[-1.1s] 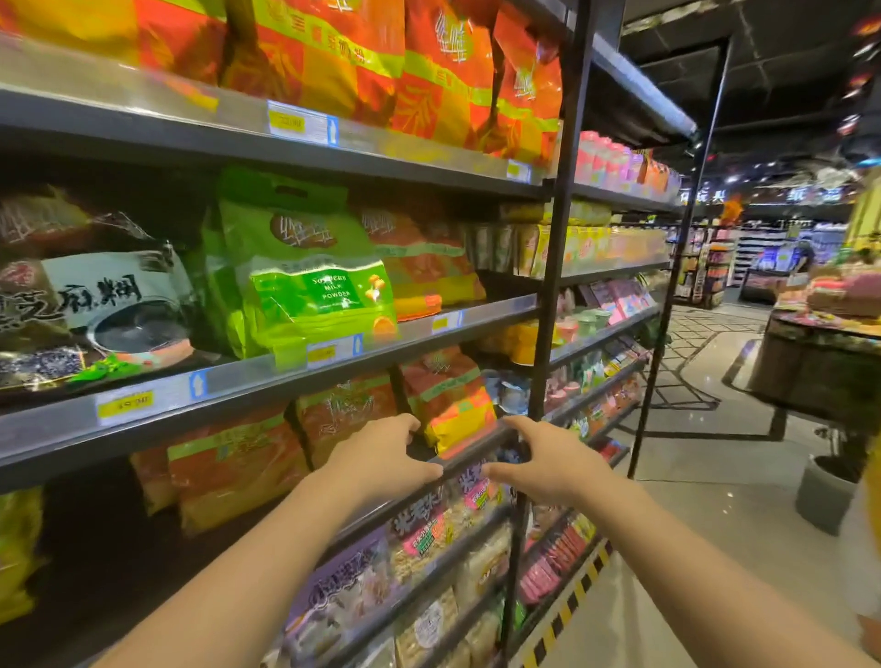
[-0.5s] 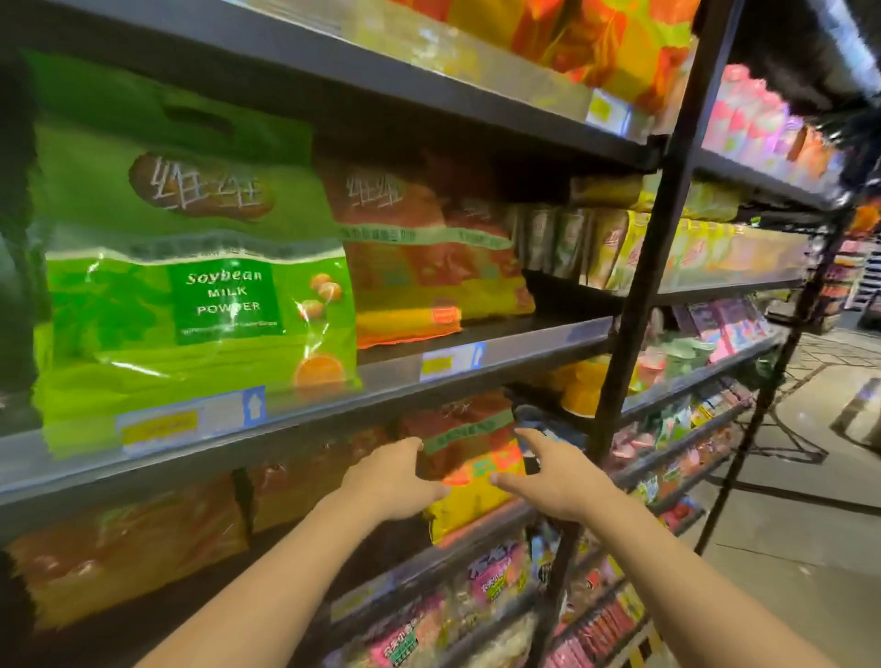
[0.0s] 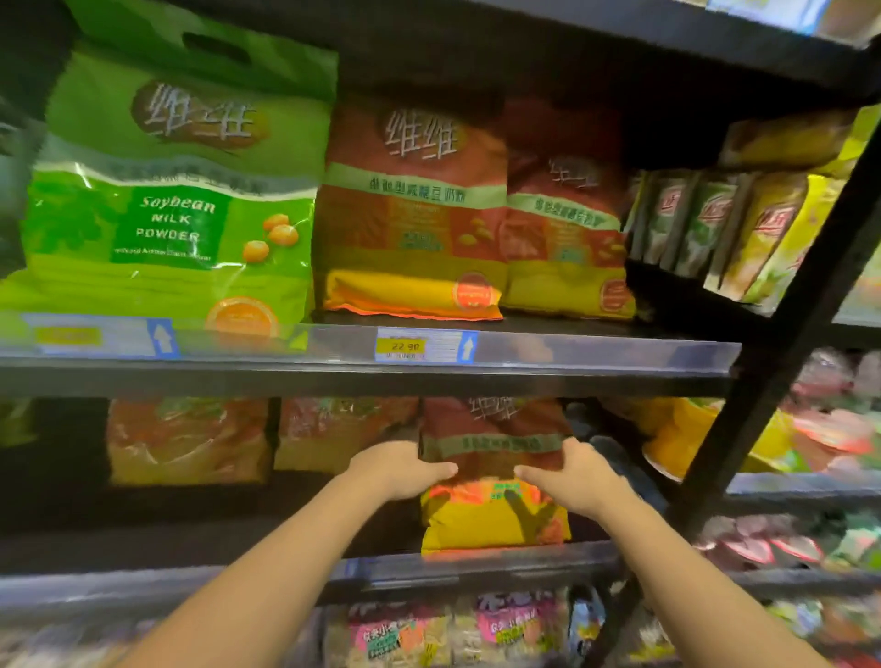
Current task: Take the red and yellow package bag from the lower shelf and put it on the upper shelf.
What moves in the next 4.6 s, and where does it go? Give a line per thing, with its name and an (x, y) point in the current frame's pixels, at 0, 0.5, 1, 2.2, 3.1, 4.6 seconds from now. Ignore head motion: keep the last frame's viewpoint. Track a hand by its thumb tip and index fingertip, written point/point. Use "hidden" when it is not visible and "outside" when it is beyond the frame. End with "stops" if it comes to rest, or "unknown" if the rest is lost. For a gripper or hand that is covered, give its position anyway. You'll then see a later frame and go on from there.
red and yellow soy milk powder bag: (494, 471) (497, 469) (491, 473) (500, 469) (582, 661) (596, 223)
left hand: (460, 463)/(416, 469) (487, 486)/(452, 502) (475, 510)/(462, 507) (489, 511)/(444, 457) outside/(482, 632) (585, 225)/(519, 217)
right hand: (515, 466)/(553, 450) (519, 470)/(548, 486) (516, 490)/(531, 491) (548, 481)/(565, 442) outside/(697, 647) (656, 212)/(684, 196)

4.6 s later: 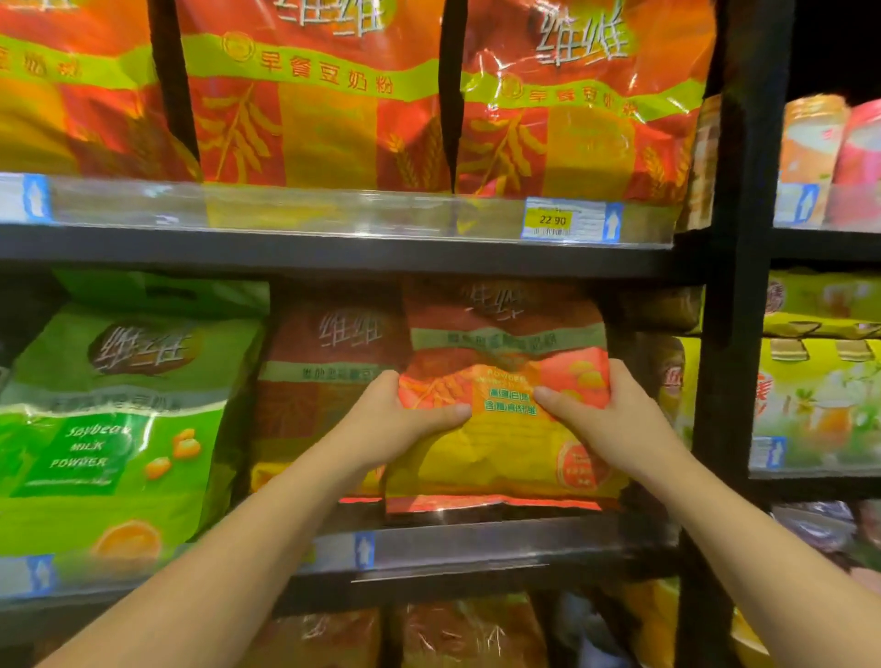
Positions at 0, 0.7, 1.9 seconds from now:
red and yellow soy milk powder bag: (504, 393) (511, 410) (509, 412)
left hand: (470, 409)/(425, 398) (489, 439)/(446, 446) (474, 498)/(443, 414)
right hand: (538, 389)/(577, 363) (535, 425)/(573, 408) (529, 488)/(547, 411)

